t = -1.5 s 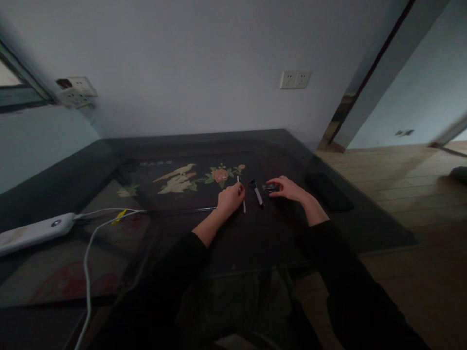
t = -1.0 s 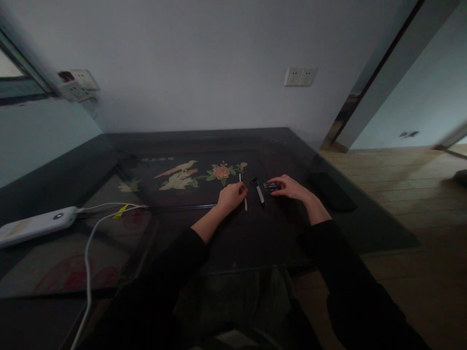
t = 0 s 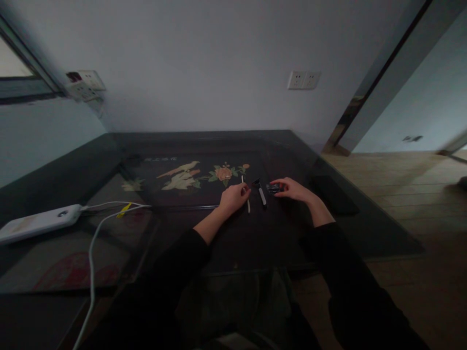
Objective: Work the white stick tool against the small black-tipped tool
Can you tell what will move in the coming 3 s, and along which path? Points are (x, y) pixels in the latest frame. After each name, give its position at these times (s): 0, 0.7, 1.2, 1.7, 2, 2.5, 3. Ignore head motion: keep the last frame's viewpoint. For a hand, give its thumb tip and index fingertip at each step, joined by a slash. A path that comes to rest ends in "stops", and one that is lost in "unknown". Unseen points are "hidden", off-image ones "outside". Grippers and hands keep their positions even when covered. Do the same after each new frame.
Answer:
left hand: (249, 191)/(249, 193) (242, 208)/(250, 195) (247, 216)/(250, 211) (248, 225)/(250, 222) (248, 224)/(251, 220) (249, 215)/(246, 215) (244, 215)/(244, 227)
right hand: (276, 196)/(271, 184) (224, 228)/(217, 192) (213, 244)/(203, 219) (211, 246)/(205, 220) (209, 250)/(205, 221) (206, 244)/(204, 227) (206, 237)/(206, 225)

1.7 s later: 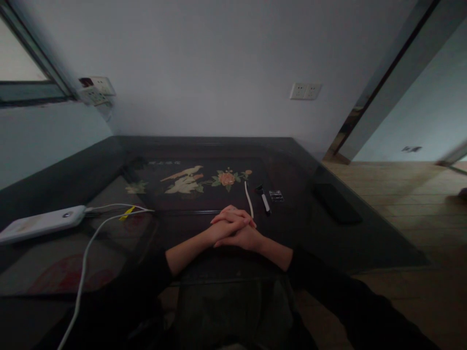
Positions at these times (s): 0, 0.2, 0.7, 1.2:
left hand: (251, 231)/(253, 228) (251, 230)/(254, 226) (252, 222)/(248, 221) (247, 221)/(247, 233)
right hand: (214, 251)/(209, 225) (212, 256)/(209, 226) (209, 250)/(208, 232) (210, 242)/(209, 230)

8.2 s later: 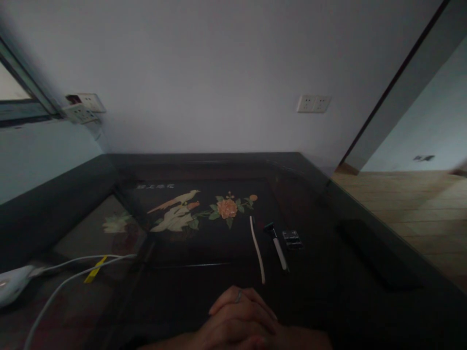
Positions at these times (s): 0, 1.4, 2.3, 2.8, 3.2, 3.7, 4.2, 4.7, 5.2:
left hand: (233, 294)/(227, 291) (230, 304)/(220, 289) (229, 305)/(219, 293) (229, 305)/(219, 289) (229, 307)/(220, 290) (229, 307)/(222, 292) (229, 310)/(225, 296) (234, 299)/(226, 291) (227, 306)/(225, 293)

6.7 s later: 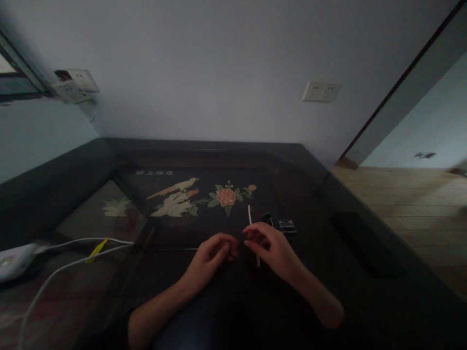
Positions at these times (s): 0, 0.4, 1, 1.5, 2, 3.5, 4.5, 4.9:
white toothbrush: (254, 235) (254, 236) (236, 238) (226, 245) (199, 236) stops
razor with black head and gray handle: (273, 233) (273, 233) (273, 233) (273, 233) (274, 234) (225, 235) stops
small razor cartridge pack: (287, 227) (287, 227) (287, 227) (287, 227) (287, 227) (287, 227) (286, 227) (258, 230)
left hand: (232, 245)/(238, 244) (234, 254)/(243, 258) (234, 252)/(242, 240) (229, 241)/(230, 245) (200, 235)/(203, 236) (202, 237)/(201, 235) (227, 259)/(233, 242) (229, 260)/(232, 243)
right hand: (247, 244)/(243, 235) (256, 240)/(250, 238) (245, 251)/(240, 252) (236, 256)/(241, 259) (271, 241)/(277, 241) (222, 242)/(222, 242) (289, 237)/(283, 224) (259, 239)/(255, 224)

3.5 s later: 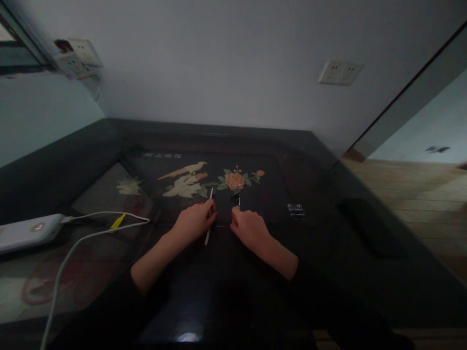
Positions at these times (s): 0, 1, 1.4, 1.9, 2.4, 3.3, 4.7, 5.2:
small razor cartridge pack: (296, 210) (295, 210) (268, 211) (263, 211) stops
left hand: (215, 214)/(213, 213) (239, 235)/(244, 220) (241, 236)/(243, 221) (239, 235)/(241, 222) (239, 235)/(242, 221) (212, 217)/(212, 214) (242, 235)/(227, 243) (244, 281)/(235, 278)
right hand: (234, 220)/(234, 220) (297, 218)/(292, 207) (269, 219)/(265, 206) (262, 219)/(260, 206) (262, 219)/(260, 206) (263, 220)/(260, 205) (258, 223)/(272, 227) (254, 264)/(271, 268)

